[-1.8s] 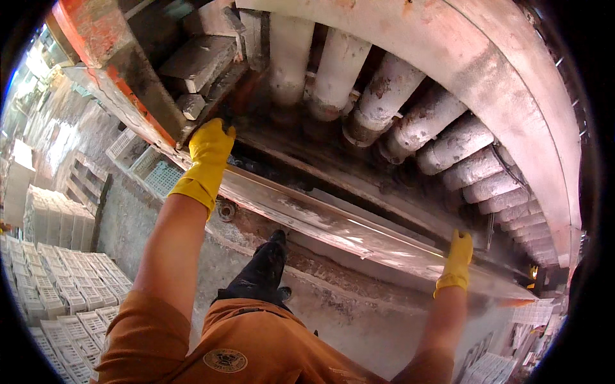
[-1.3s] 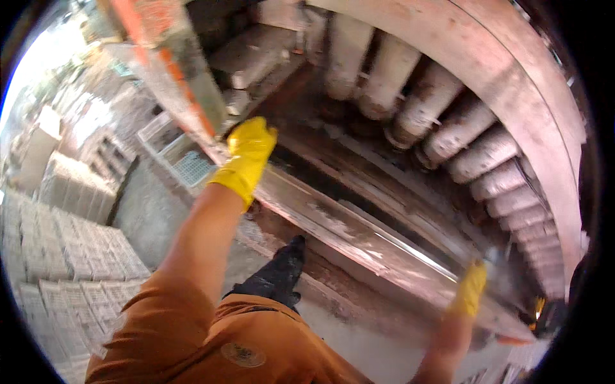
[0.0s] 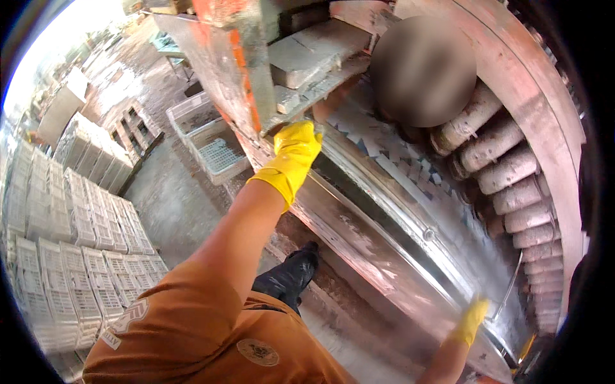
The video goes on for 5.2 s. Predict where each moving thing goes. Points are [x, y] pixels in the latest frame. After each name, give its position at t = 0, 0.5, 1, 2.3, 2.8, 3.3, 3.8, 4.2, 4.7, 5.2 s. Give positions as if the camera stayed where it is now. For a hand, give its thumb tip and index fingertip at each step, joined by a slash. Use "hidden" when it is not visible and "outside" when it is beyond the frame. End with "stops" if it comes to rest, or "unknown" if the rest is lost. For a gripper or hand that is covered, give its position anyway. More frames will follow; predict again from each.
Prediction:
left hand: [319, 134]/[307, 128] [316, 136]/[304, 127] [315, 135]/[303, 128] [316, 128]/[304, 117] [321, 122]/[309, 114] [329, 114]/[316, 106] [332, 117]/[319, 112] [338, 144]/[330, 132] [347, 145]/[346, 132] [343, 125]/[341, 114]
right hand: [477, 289]/[477, 295] [475, 286]/[473, 293] [474, 287]/[471, 295] [481, 274]/[478, 282] [485, 267]/[482, 274] [491, 255]/[489, 262] [493, 257]/[491, 263] [470, 246]/[472, 250] [450, 252]/[450, 256] [441, 271]/[443, 270]

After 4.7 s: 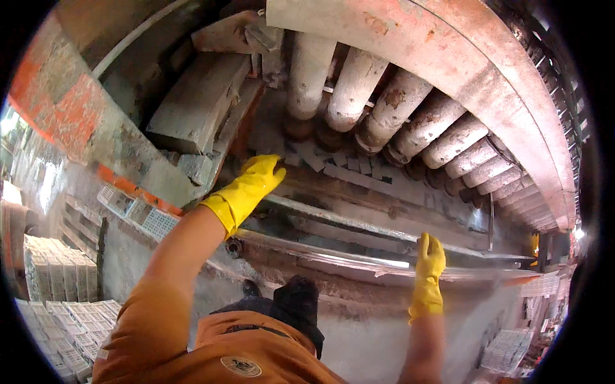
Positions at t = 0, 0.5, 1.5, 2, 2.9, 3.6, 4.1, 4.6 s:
small gray stone tile: hidden hidden [254, 136] [301, 192] hidden hidden hidden hidden
left hand: [282, 172]/[276, 158] [269, 143]/[262, 132] [263, 151]/[260, 138] [302, 202]/[295, 185] [262, 228]/[251, 216] [255, 184]/[248, 169] [237, 172]/[232, 157] [246, 190]/[239, 171]
right hand: [425, 236]/[426, 236] [422, 257]/[424, 254] [404, 290]/[405, 290] [411, 272]/[415, 274] [445, 246]/[445, 250] [432, 236]/[440, 243] [437, 225]/[438, 228] [437, 220]/[439, 221]

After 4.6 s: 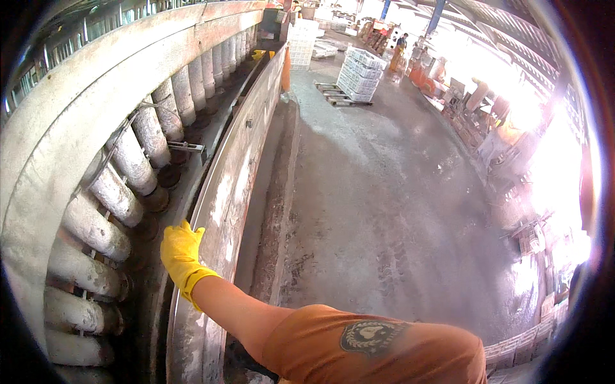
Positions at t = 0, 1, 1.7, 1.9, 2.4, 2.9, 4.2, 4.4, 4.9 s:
right hand: [167, 240]/[171, 234] [198, 247]/[201, 238] [217, 246]/[217, 235] [223, 246]/[223, 235] [224, 248]/[228, 240] [240, 236]/[246, 231] [183, 228]/[193, 216] [181, 229]/[192, 217] [176, 226]/[187, 213]

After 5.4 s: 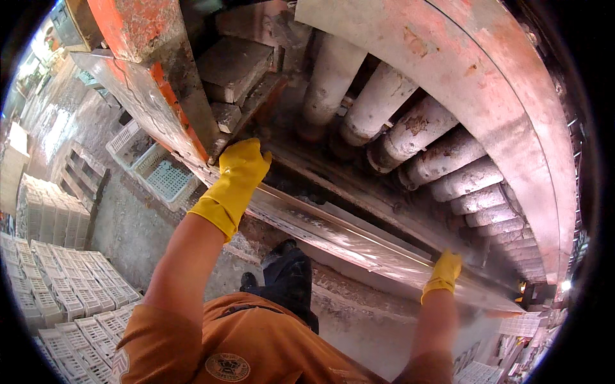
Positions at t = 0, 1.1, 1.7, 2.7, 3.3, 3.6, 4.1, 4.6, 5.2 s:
left hand: [268, 153]/[254, 145] [268, 165]/[254, 153] [268, 172]/[254, 159] [266, 183]/[253, 169] [265, 179]/[252, 168] [268, 175]/[255, 164] [268, 169]/[255, 156] [269, 166]/[254, 153] [270, 155]/[255, 143]
right hand: [448, 248]/[453, 254] [444, 260]/[446, 267] [442, 268]/[444, 274] [437, 279]/[439, 284] [438, 276]/[439, 282] [441, 270]/[441, 276] [444, 264]/[445, 271] [445, 259]/[445, 266] [448, 249]/[452, 256]

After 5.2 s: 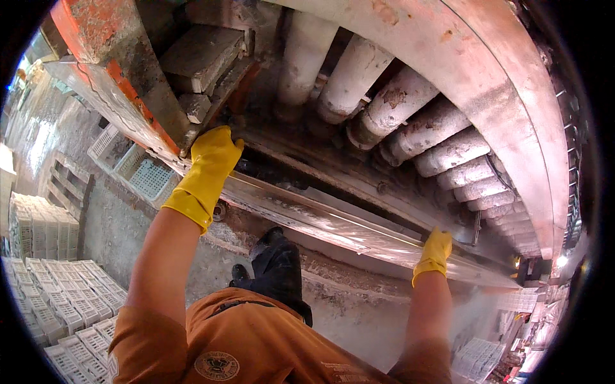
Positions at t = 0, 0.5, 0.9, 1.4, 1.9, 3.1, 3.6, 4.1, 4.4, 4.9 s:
left hand: [240, 141]/[225, 130] [241, 140]/[226, 131] [240, 146]/[224, 135] [239, 152]/[225, 140] [239, 158]/[225, 146] [238, 171]/[224, 159] [238, 169]/[224, 158] [239, 161]/[225, 150] [239, 159]/[225, 149] [238, 153]/[223, 141]
right hand: [438, 227]/[443, 233] [438, 225]/[443, 232] [437, 231]/[440, 238] [436, 238]/[437, 246] [434, 244]/[434, 251] [429, 258]/[431, 263] [430, 256]/[432, 261] [433, 247]/[435, 253] [434, 245]/[435, 252] [435, 238]/[436, 244]

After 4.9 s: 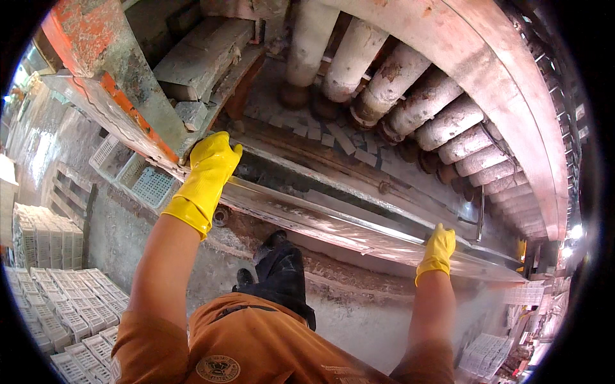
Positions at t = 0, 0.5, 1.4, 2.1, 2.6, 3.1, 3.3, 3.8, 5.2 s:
left hand: [237, 147]/[222, 136] [239, 139]/[224, 130] [241, 134]/[226, 127] [241, 142]/[225, 132] [238, 149]/[223, 138] [241, 160]/[227, 145] [248, 163]/[237, 148] [265, 129]/[261, 115] [266, 132]/[276, 124]
right hand: [442, 222]/[444, 229] [443, 215]/[446, 223] [444, 208]/[449, 216] [443, 220]/[447, 228] [442, 227]/[444, 234] [441, 229]/[439, 238] [440, 233]/[443, 238] [438, 241]/[443, 247] [440, 238]/[445, 244]

